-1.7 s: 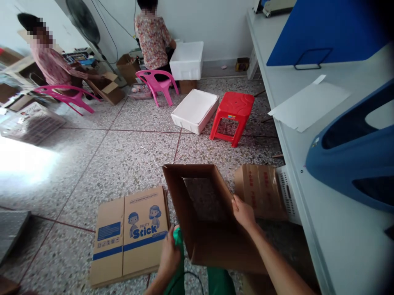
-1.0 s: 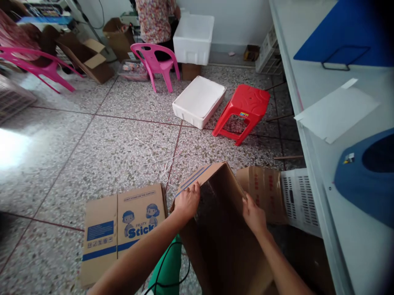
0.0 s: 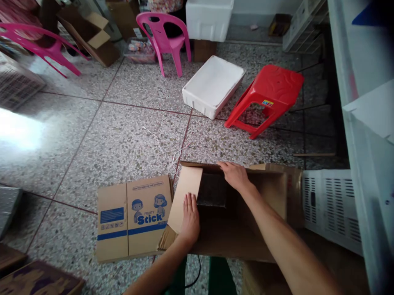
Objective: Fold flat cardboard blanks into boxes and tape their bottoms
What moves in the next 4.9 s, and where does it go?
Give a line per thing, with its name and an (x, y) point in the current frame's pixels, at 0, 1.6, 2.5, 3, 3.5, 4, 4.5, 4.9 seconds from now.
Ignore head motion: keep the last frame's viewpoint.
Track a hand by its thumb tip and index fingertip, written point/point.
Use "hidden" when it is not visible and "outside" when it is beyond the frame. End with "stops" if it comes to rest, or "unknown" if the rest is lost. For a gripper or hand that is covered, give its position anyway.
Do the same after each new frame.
brown cardboard box: (225, 213) (222, 206) (224, 206) (221, 218) (221, 220) (218, 221) (221, 219) (224, 221)
left hand: (190, 216)/(193, 196) (207, 197)/(206, 184) (204, 198)/(208, 187) (203, 202)/(209, 192) (208, 200)/(207, 183) (201, 199)/(208, 192) unknown

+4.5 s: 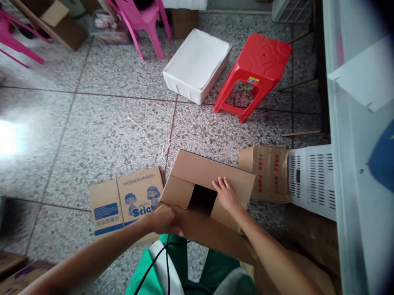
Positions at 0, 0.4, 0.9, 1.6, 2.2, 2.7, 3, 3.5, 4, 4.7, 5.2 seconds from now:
brown cardboard box: (206, 203) (207, 205) (207, 191) (210, 192) (210, 188) (209, 187) (210, 186) (206, 190) (202, 202) (190, 198) (188, 194)
right hand: (222, 192)/(213, 182) (221, 192)/(213, 183) (216, 185)/(217, 176) (215, 166)/(223, 164) (256, 188)/(258, 182) (243, 200)/(246, 197) (242, 201)/(246, 197) (239, 211)/(239, 208) (225, 216)/(225, 220) (171, 173)/(169, 170) (169, 169)/(171, 169)

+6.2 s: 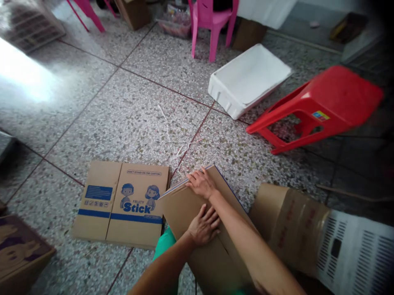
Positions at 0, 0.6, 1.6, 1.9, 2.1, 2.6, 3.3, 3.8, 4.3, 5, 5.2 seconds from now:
brown cardboard box: (209, 229) (211, 222) (216, 220) (214, 214) (214, 213) (210, 213) (212, 231) (207, 227) (203, 212) (149, 252) (149, 252)
blue tape dispenser with yellow roll: outside outside outside outside outside hidden (248, 232) (252, 239) (248, 240) (227, 262) (215, 277)
left hand: (219, 231)/(221, 217) (222, 230)/(224, 213) (222, 235)/(223, 218) (216, 228)/(221, 215) (215, 226)/(220, 214) (215, 226)/(220, 214) (216, 240)/(226, 225) (215, 241)/(225, 224) (216, 237)/(224, 224) (128, 261)/(168, 233) unknown
right hand: (188, 180)/(187, 172) (238, 286)/(256, 272) unknown

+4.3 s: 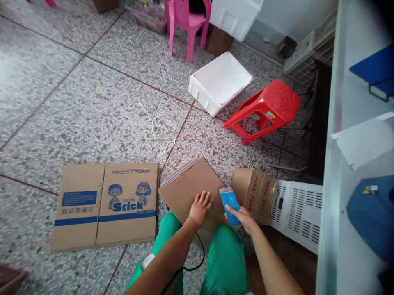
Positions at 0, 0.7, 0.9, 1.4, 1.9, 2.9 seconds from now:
brown cardboard box: (196, 195) (184, 202) (184, 202) (184, 202) (184, 202) (191, 188)
blue tape dispenser with yellow roll: (230, 206) (222, 206) (217, 214) (201, 243) (218, 229) (207, 206)
left hand: (208, 211)/(213, 200) (187, 192)/(196, 186) (189, 216)/(194, 214) (179, 204)/(176, 215) (162, 166)/(159, 171) (169, 168)/(169, 168)
right hand: (227, 206)/(226, 209) (227, 234)/(223, 209) (225, 246)/(218, 218) (205, 274)/(200, 245) (219, 244)/(215, 233) (205, 207)/(211, 214)

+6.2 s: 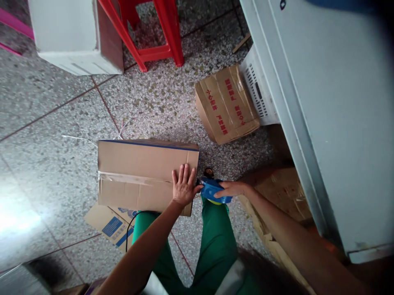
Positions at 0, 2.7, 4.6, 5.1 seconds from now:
brown cardboard box: hidden (146, 182) (119, 165) (125, 192)

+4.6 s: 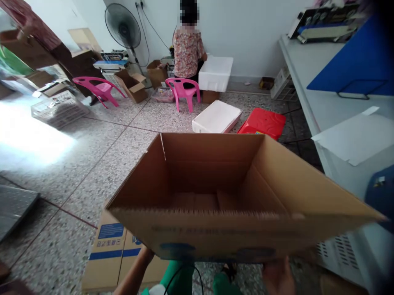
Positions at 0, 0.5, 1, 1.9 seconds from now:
brown cardboard box: (225, 201) (220, 219) (214, 194) (212, 190)
right hand: (285, 249)/(274, 243) (272, 229)/(273, 221) (247, 210)/(251, 205) unknown

